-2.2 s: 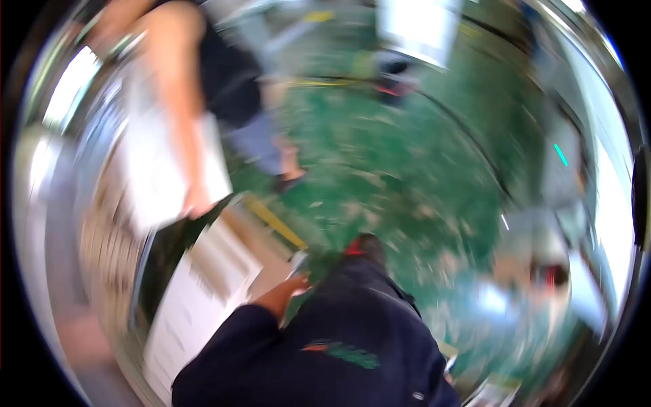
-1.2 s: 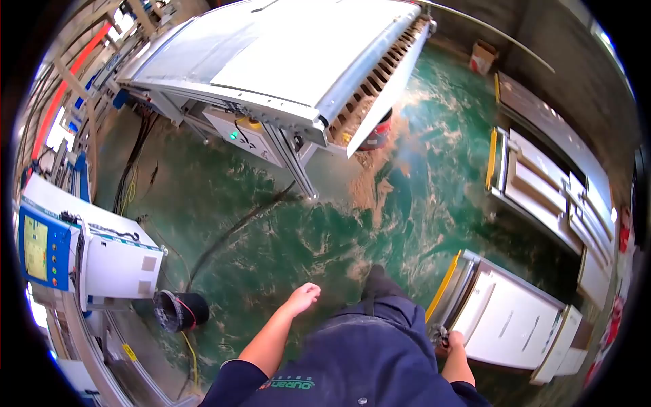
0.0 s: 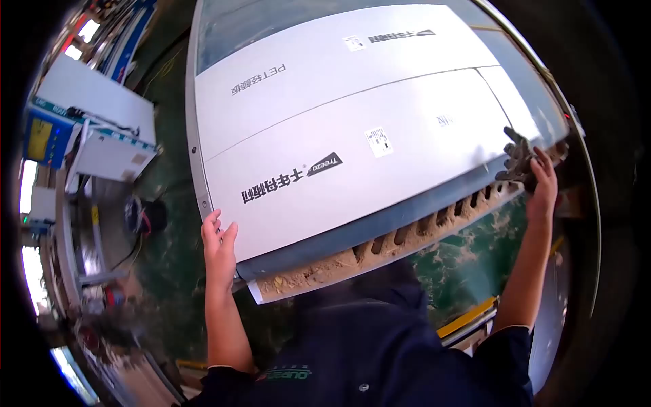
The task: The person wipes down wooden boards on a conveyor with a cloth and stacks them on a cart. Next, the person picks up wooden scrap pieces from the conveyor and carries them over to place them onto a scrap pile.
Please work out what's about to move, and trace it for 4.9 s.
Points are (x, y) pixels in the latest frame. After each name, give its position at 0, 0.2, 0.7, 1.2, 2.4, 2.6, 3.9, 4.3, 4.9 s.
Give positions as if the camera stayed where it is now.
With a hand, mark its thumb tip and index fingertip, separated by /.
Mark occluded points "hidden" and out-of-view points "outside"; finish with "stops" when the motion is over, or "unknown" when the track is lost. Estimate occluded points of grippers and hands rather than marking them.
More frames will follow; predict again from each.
gray work glove used as a wiping cloth: (519, 161) (489, 127) (493, 122) (498, 115) (324, 99) (327, 111) hidden (415, 123) (461, 157)
long white printed board: (371, 158) (375, 147) (379, 144) (382, 138) (349, 146) (329, 170) hidden (333, 188) (365, 184)
left hand: (231, 226)/(219, 212) (232, 223)/(217, 217) (229, 214)/(218, 213) (225, 219)/(218, 217) (276, 257)/(243, 232) (274, 268)/(238, 244) unknown
right hand: (533, 164)/(532, 149) (509, 123)/(506, 113) (510, 117)/(509, 108) (516, 108)/(513, 100) (322, 119)/(313, 108) (322, 130)/(313, 117) unknown

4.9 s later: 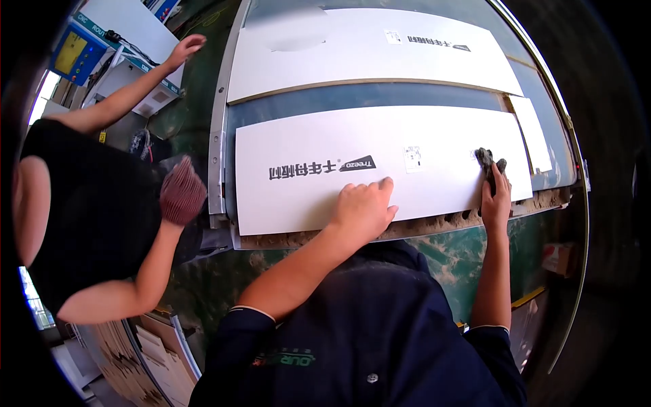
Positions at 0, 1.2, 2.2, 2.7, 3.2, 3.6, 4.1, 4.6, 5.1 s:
gray work glove used as a wiping cloth: (489, 166) (476, 137) (323, 125) (225, 158) (225, 228) (252, 231) (466, 192) (544, 192) (525, 130)
long white printed board: (397, 165) (395, 162) (353, 192) (314, 201) (343, 184) (370, 179) (397, 185) (416, 177) (434, 172)
left hand: (394, 206)/(388, 179) (304, 208)/(286, 180) (247, 261)/(222, 247) (250, 257)/(224, 247) (253, 263)/(238, 253) (228, 258)/(227, 251) (261, 217)/(256, 201) (350, 214)/(343, 192) (402, 219)/(395, 203)
right hand: (489, 182)/(494, 165) (478, 153)/(482, 136) (324, 139)/(317, 121) (229, 175)/(216, 163) (241, 240)/(222, 237) (269, 255)/(251, 247) (463, 206)/(460, 195) (529, 210)/(532, 199) (511, 140)/(509, 133)

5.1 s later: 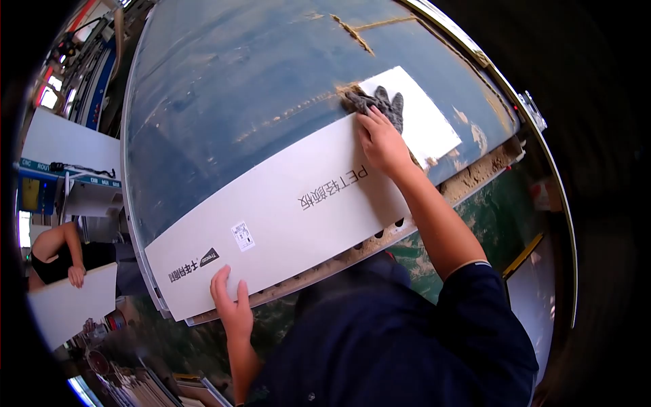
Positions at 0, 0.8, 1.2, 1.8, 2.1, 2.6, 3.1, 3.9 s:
gray work glove used as a wiping cloth: (378, 106) (326, 109) (291, 126) (216, 176) (138, 246) (341, 121) (352, 110) (401, 191)
long white printed board: (267, 224) (254, 230) (249, 235) (218, 250) (210, 252) (221, 254) (250, 240) (239, 285)
left hand: (238, 285)/(228, 274) (251, 293)/(267, 288) (216, 308)/(226, 302) (198, 314)/(207, 309) (203, 312)/(211, 308) (194, 315)/(201, 312) (202, 308)/(213, 300) (230, 341)/(226, 326)
right hand: (359, 132)/(357, 123) (318, 145)/(312, 128) (300, 148)/(297, 133) (228, 191)/(222, 181) (150, 256)/(144, 248) (350, 134)/(351, 125) (354, 141)/(350, 131) (417, 208)/(409, 203)

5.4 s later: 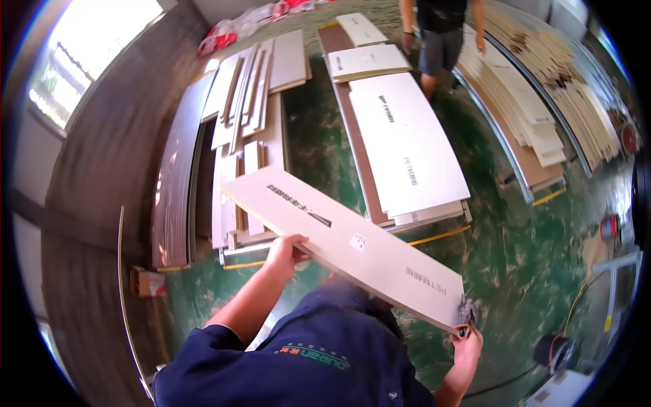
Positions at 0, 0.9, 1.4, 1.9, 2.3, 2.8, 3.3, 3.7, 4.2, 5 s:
gray work glove used as a wiping cloth: (467, 313) (392, 157) (375, 87) (358, 60) (366, 35) (366, 25) (358, 10) (360, 17) (364, 26) (339, 37)
long white printed board: (354, 246) (292, 121) (297, 60) (316, 39) (338, 24) (353, 18) (355, 12) (356, 13) (359, 22) (334, 28)
left hand: (305, 236)/(308, 236) (254, 116)/(257, 118) (267, 55)/(269, 57) (293, 31)/(295, 32) (317, 21)/(320, 23) (335, 19)/(337, 21) (343, 15)/(345, 18) (346, 15)/(347, 16) (348, 23)/(347, 24) (319, 28)/(319, 29)
right hand: (471, 324)/(466, 324) (399, 163)/(394, 162) (380, 91)/(376, 90) (355, 60)/(358, 62) (358, 34)/(367, 38) (358, 24)/(369, 27) (351, 9)/(361, 12) (355, 17)/(363, 19) (360, 25)/(367, 27) (335, 36)/(339, 38)

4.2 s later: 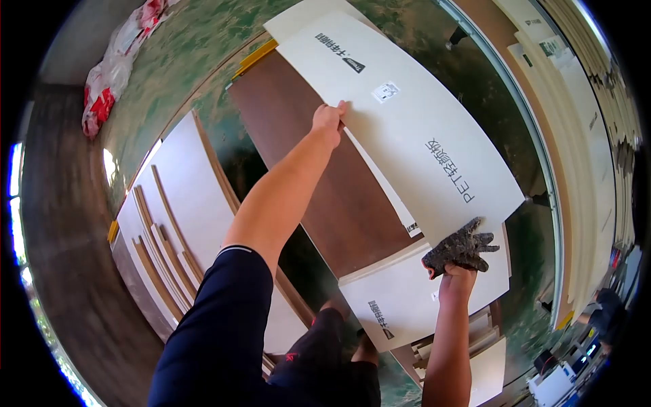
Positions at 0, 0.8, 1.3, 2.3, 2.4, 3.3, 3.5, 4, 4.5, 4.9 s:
gray work glove used as a wiping cloth: (461, 250) (358, 267) (339, 264) (347, 310) (366, 323) outside outside outside outside outside
long white printed board: (401, 117) (301, 162) (302, 174) (324, 171) stops
left hand: (343, 103)/(339, 105) (242, 152)/(241, 146) (252, 157)/(251, 152) (289, 193)/(279, 186) (298, 233)/(289, 219) (363, 381)/(361, 375) (382, 381)/(380, 374) (412, 366)/(408, 361) (434, 402)/(433, 401) outside
right hand: (449, 266)/(467, 238) (346, 274)/(356, 260) (328, 269)/(337, 258) (345, 325)/(348, 320) (359, 334)/(363, 328) outside outside outside outside outside

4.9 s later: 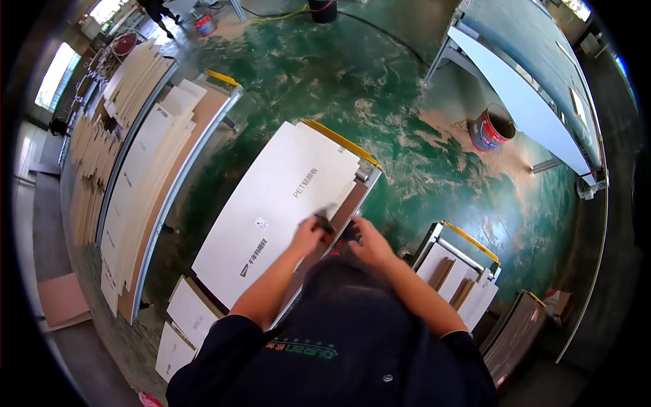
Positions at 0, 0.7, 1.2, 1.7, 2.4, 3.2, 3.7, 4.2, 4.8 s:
small white rectangular scrap board: (578, 105) (578, 105) (578, 105) (579, 107) (578, 90) (575, 69) (595, 106) (604, 143) (594, 105)
long thin L-shaped scrap strip: (598, 137) (598, 137) (598, 137) (598, 137) (598, 137) (598, 137) (605, 149) stops
left hand: (320, 229)/(324, 225) (375, 171)/(373, 174) (530, 106)/(526, 107) (585, 114)/(577, 99) (581, 102)/(585, 89) (580, 71)/(580, 69) (600, 110)/(601, 111) (607, 149)/(609, 150) (598, 107)/(599, 107)
right hand: (354, 242)/(355, 218) (451, 246)/(450, 247) (557, 175)/(560, 172) (609, 193)/(612, 192) (614, 206)/(616, 205) (610, 197)/(611, 200) (612, 198)/(613, 199) (612, 215)/(613, 216) (612, 217)/(613, 216)

